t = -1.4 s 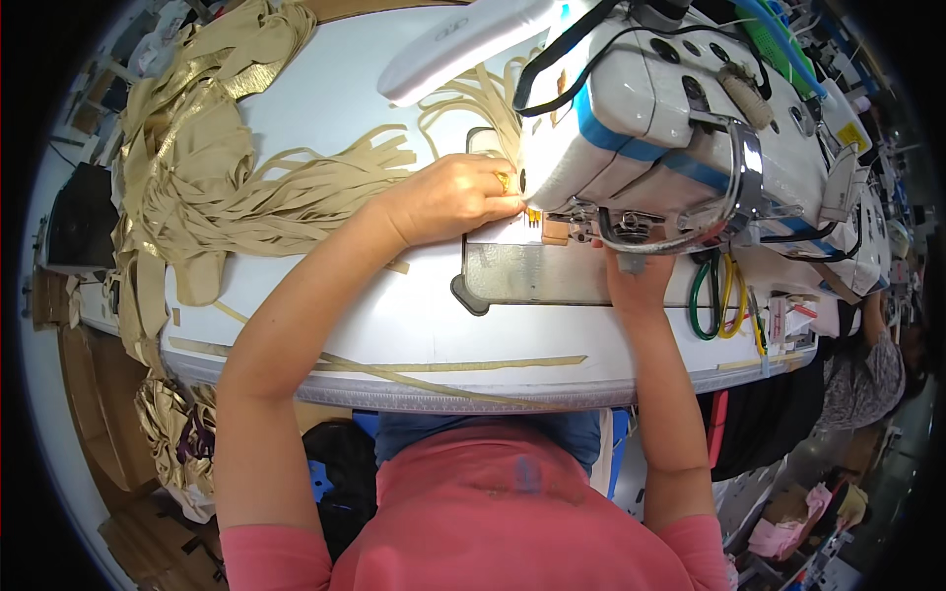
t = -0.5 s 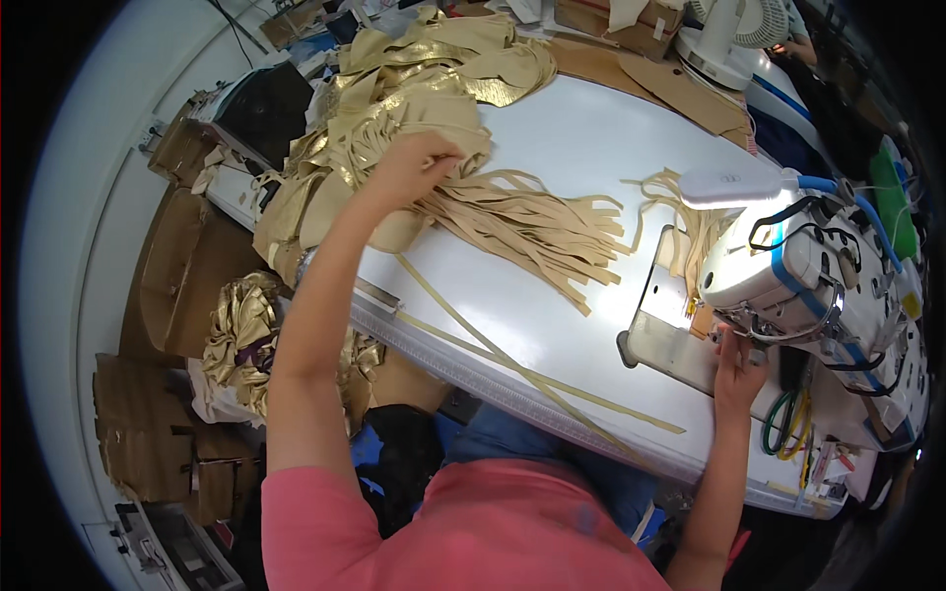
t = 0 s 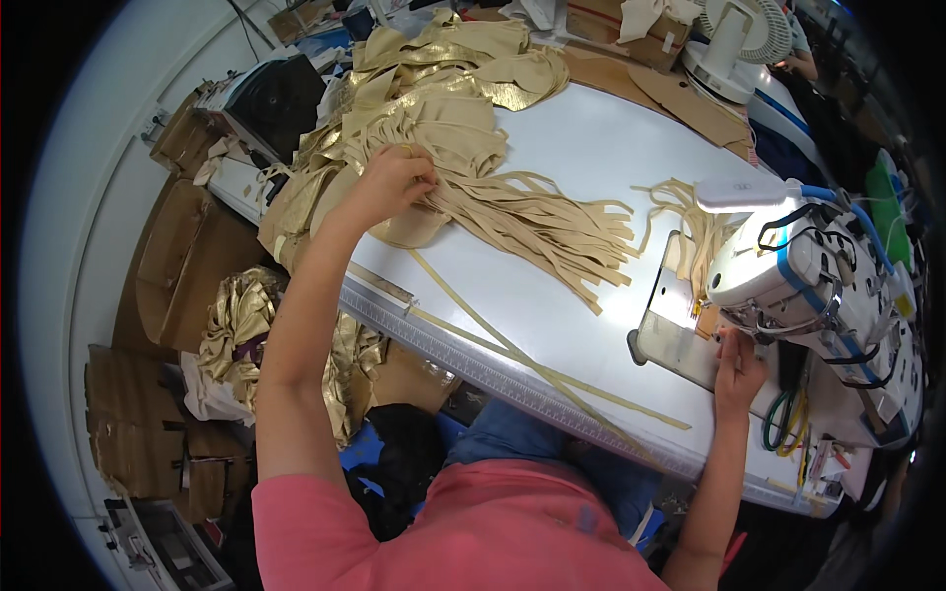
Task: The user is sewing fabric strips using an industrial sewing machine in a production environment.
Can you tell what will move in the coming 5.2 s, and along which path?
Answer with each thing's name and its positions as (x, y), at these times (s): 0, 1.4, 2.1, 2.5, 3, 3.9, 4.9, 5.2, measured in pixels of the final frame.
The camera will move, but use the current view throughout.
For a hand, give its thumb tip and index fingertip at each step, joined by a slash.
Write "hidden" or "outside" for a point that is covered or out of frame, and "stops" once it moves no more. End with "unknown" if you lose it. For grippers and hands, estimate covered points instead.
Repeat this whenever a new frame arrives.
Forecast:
beige fabric strip: (435, 186) (615, 350) (649, 363) (670, 362) (663, 362) (663, 330) (683, 310) (683, 311)
left hand: (429, 180)/(429, 173) (622, 353)/(622, 347) (650, 371)/(659, 355) (663, 374)/(667, 357) (661, 367)/(658, 355) (653, 318)/(639, 306) (665, 313)/(683, 308) (667, 313)/(681, 310)
right hand: (731, 335)/(724, 332) (640, 364)/(640, 355) (667, 370)/(679, 368) (680, 365)/(685, 364) (673, 363)/(674, 365) (682, 360)/(682, 349) (689, 344)/(693, 327) (687, 343)/(692, 324)

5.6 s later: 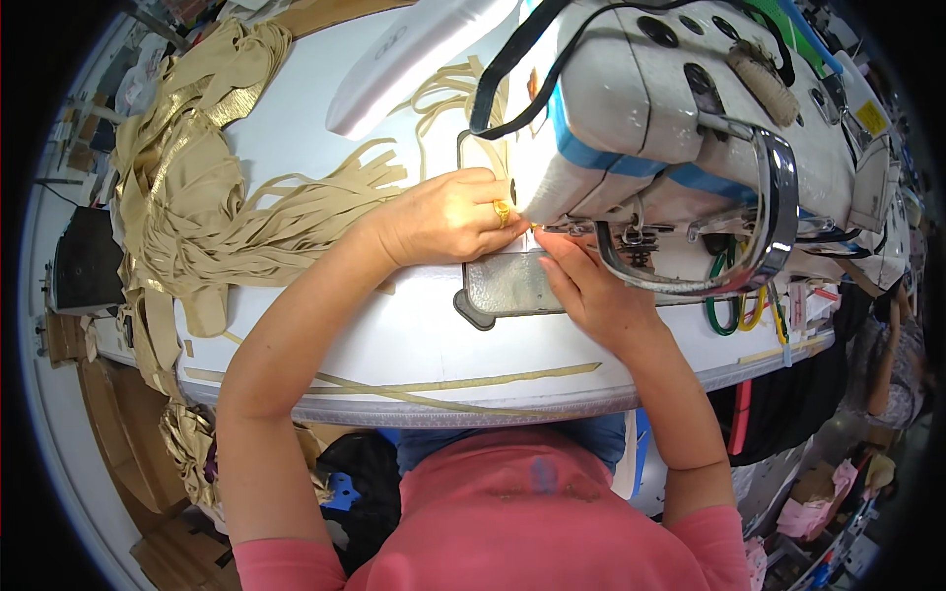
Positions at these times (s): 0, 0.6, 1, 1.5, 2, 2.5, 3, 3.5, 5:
beige fabric strip: (526, 225) (525, 220) (525, 218) (520, 211) (514, 186) hidden hidden hidden hidden
beige fabric strip: hidden hidden hidden hidden hidden hidden hidden (258, 249) (473, 308)
left hand: (509, 237)/(515, 230) (508, 231)/(511, 224) (505, 228)/(523, 220) (501, 223)/(520, 215) (498, 209)/(506, 201) (334, 144)/(340, 127) (222, 264)/(219, 252) (254, 256)/(253, 245) (416, 309)/(425, 317)
right hand: (554, 261)/(548, 237) (600, 246)/(610, 240) (612, 241)/(620, 245) (617, 249)/(623, 242) (599, 227)/(608, 216) (610, 219)/(615, 208) (604, 216)/(599, 213) (521, 280)/(511, 271) (515, 296)/(506, 292)

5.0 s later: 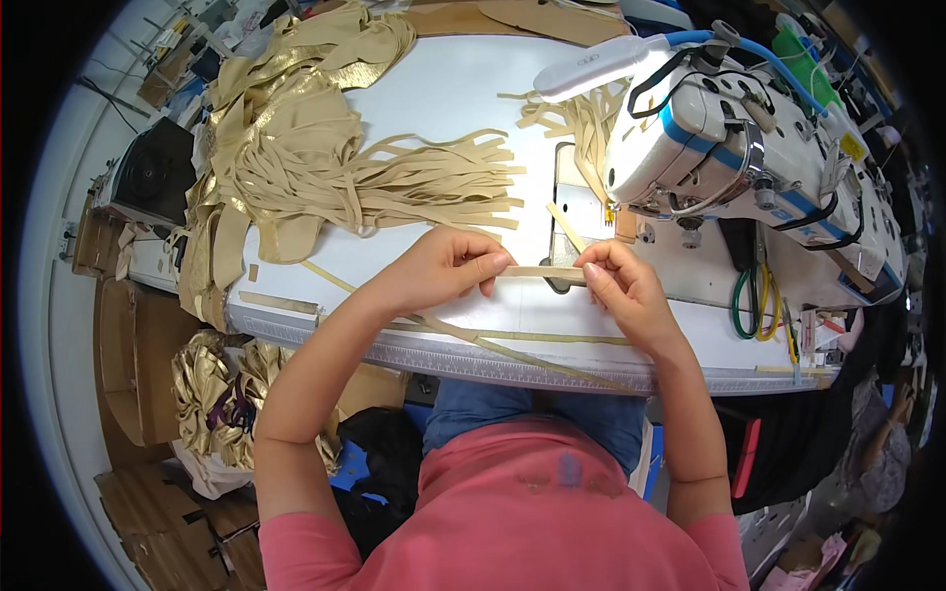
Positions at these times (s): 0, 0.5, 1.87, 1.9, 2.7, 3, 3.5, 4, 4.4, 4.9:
beige fabric strip: (553, 273) (560, 272) (569, 299) (567, 302) (577, 291) (575, 276) (549, 266) (595, 249) (601, 226) (601, 223)
left hand: (509, 263)/(510, 276) (507, 268)/(506, 265) (568, 294)/(571, 278) (569, 294)/(572, 278) (575, 290)/(573, 283) (591, 266)/(583, 263) (591, 249)/(584, 246) (578, 263)/(588, 251) (584, 236)/(597, 224) (583, 227)/(597, 217)
right hand: (588, 270)/(579, 268) (595, 269)/(589, 268) (585, 286)/(590, 281) (586, 284)/(591, 281) (592, 277)/(596, 279) (610, 272)/(612, 272) (620, 275)/(612, 263) (615, 272)/(611, 260) (611, 265)/(611, 241) (611, 262)/(612, 235)

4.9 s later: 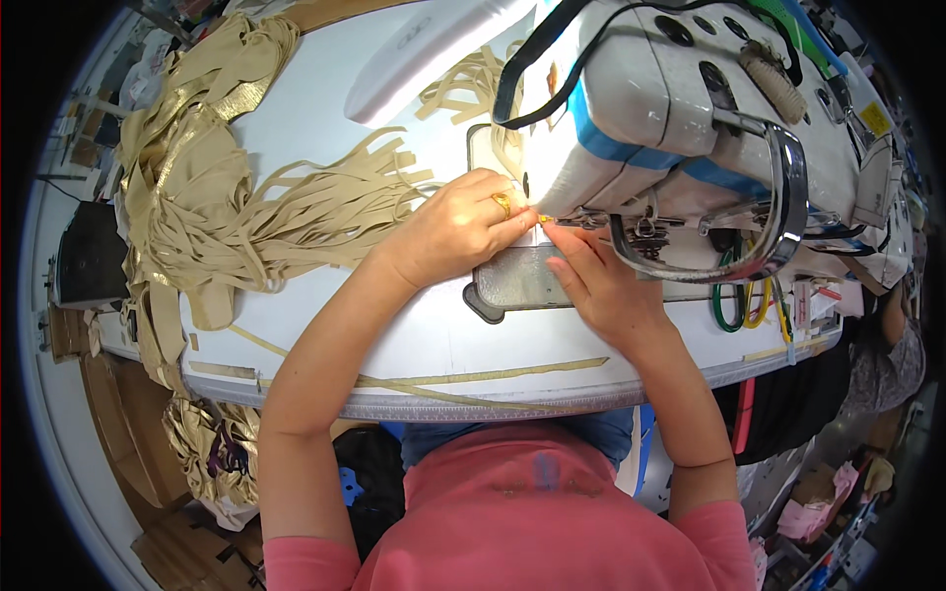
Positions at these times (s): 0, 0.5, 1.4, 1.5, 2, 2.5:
beige fabric strip: (538, 219) (535, 219) (536, 212) (535, 212) (528, 197) (532, 187)
left hand: (516, 231)/(530, 217) (521, 228)/(527, 221) (518, 226)/(527, 216) (518, 226)/(526, 217) (515, 215)/(525, 206) (516, 211)/(525, 200)
right hand: (559, 262)/(555, 230) (576, 254)/(576, 231) (622, 236)/(626, 232) (620, 236)/(623, 229) (618, 232)/(620, 222) (620, 223)/(626, 212)

